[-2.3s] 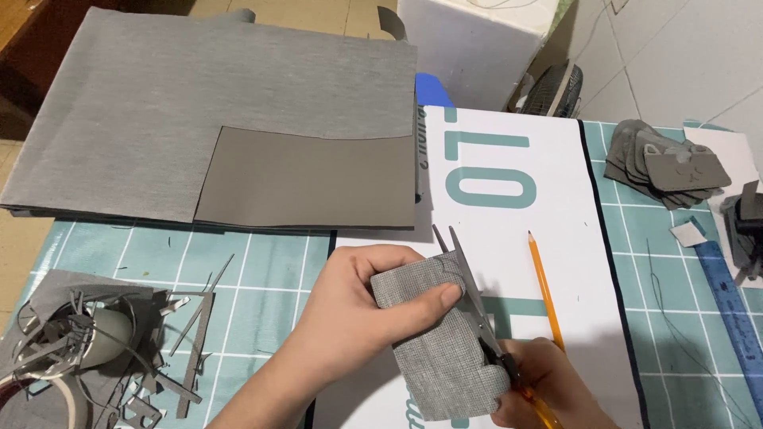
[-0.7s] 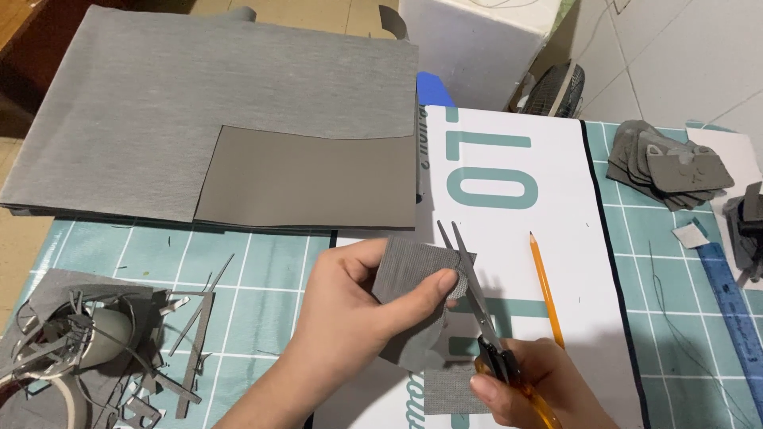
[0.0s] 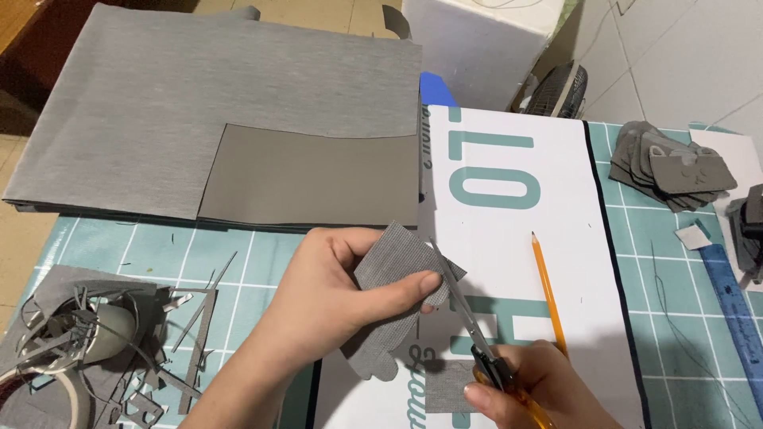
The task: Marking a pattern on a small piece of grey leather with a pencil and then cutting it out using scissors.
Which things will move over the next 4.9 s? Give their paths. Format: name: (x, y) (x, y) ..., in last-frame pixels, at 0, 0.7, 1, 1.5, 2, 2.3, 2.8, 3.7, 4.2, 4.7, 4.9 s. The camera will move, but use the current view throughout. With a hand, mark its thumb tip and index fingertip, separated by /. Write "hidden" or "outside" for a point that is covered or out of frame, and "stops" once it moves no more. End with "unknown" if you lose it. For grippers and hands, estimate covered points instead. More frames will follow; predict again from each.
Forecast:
orange-handled scissors: (479, 341) (476, 339) (488, 336) (464, 250) (466, 250) (462, 258) (489, 334) (484, 331) stops
grey leather piece with rounded ears: (391, 303) (390, 303) (439, 322) (491, 337) (486, 343) (460, 351) (446, 339) (406, 300) (403, 310) stops
left hand: (436, 280)/(429, 288) (436, 276)/(427, 282) (466, 278)/(465, 285) (455, 266)/(453, 319) (449, 268)/(427, 317) (456, 280)/(444, 309) (452, 274)/(436, 304) (427, 254)/(423, 265) (433, 258)/(430, 262) stops
right hand: (466, 383)/(520, 400) (462, 383)/(522, 398) (491, 377)/(514, 372) (485, 381)/(483, 365) (500, 416)/(513, 357) (503, 380)/(497, 368) (495, 388)/(508, 379) (465, 373)/(511, 392) (471, 380)/(517, 391) stops

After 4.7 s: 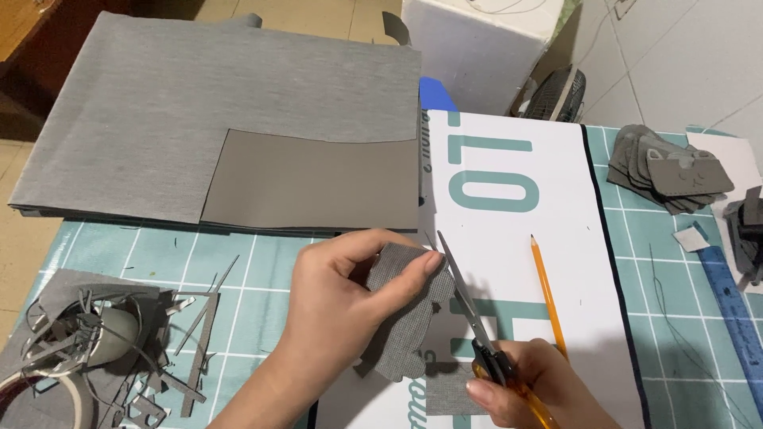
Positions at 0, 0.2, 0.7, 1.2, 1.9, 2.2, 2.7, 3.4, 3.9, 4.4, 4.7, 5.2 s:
orange-handled scissors: (482, 334) (481, 334) (475, 337) (569, 248) (581, 260) (567, 264) (638, 274) (614, 292) (693, 270) (685, 275) (711, 271) (721, 293)
grey leather piece with rounded ears: (405, 312) (406, 311) (391, 307) (470, 282) (502, 294) (525, 312) (517, 310) stops
rectangular grey leather strip: (451, 390) (451, 390) (451, 390) (451, 390) (451, 390) (451, 390) (451, 390) (512, 393) (560, 312) (558, 324) (572, 309) (527, 298)
thin grey leather offcut: hidden hidden (429, 309) (401, 324) (401, 324) (401, 324) (401, 324) (401, 324) (417, 305) (300, 288) (222, 277) (214, 297)
left hand: (436, 261)/(430, 261) (437, 263)/(430, 264) (425, 257)/(414, 257) (430, 254)/(415, 254) (476, 305)/(463, 266) (469, 314)/(476, 278) (468, 341)/(447, 322) (488, 408)/(491, 386) (417, 335)/(401, 309) (364, 338)/(376, 324) (217, 316)/(209, 294) (579, 388)/(570, 343)
right hand: (472, 381)/(519, 389) (472, 381)/(517, 387) (459, 380)/(515, 397) (553, 281)/(515, 303) (541, 296)/(552, 303) (559, 306)/(562, 318) (610, 284)/(617, 285) (573, 389)/(578, 344) (597, 336)/(633, 327) (593, 340)/(631, 334) (608, 324)/(649, 323) (580, 335)/(622, 343)

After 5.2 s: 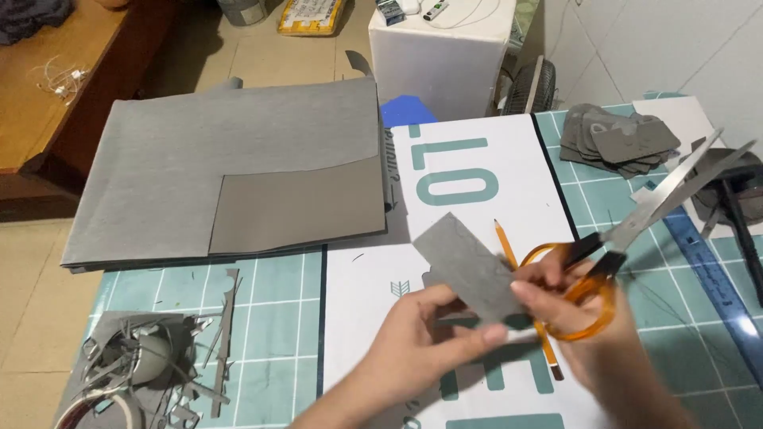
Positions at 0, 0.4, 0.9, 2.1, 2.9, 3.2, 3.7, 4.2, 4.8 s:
orange-handled scissors: (620, 236) (507, 277) (484, 309) (475, 306) (465, 310) (468, 313) (466, 316) (475, 315) (464, 301)
rectangular grey leather strip: (470, 269) (401, 255) (385, 266) (381, 267) (374, 242) (372, 237) (374, 230) (395, 252) (383, 267)
left hand: (495, 327)/(498, 298) (431, 278)/(426, 272) (421, 278)/(414, 267) (425, 276)/(387, 317) (403, 267)/(394, 250) (399, 265)/(392, 252) (398, 260)/(388, 265) (411, 266)/(416, 255) (426, 278)/(431, 275)
right hand: (520, 293)/(554, 293) (485, 322)/(488, 343) (477, 337)/(483, 373) (469, 351)/(480, 375) (470, 353)/(485, 380) (477, 363)/(490, 383) (462, 362)/(491, 381) (485, 344)/(490, 379) (468, 341)/(479, 376)

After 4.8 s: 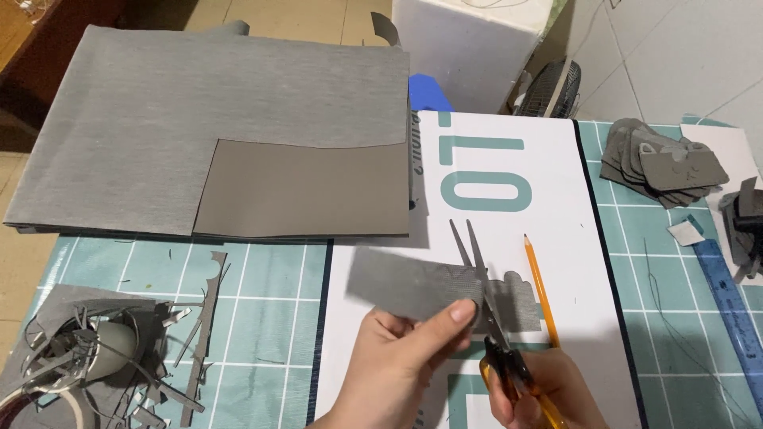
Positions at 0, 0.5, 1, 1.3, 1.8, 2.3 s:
rectangular grey leather strip: (415, 286) (427, 278) (428, 288) (428, 288) (411, 283) (414, 268)
left hand: (468, 308)/(471, 304) (459, 305)/(459, 294) (471, 311)/(464, 324) (472, 311)/(439, 341) (466, 305)/(448, 334) (455, 300)/(455, 286)
right hand: (501, 382)/(502, 419) (517, 382)/(514, 422) (488, 390)/(510, 422) (491, 393)/(509, 422) (486, 388)/(506, 423) (495, 390)/outside

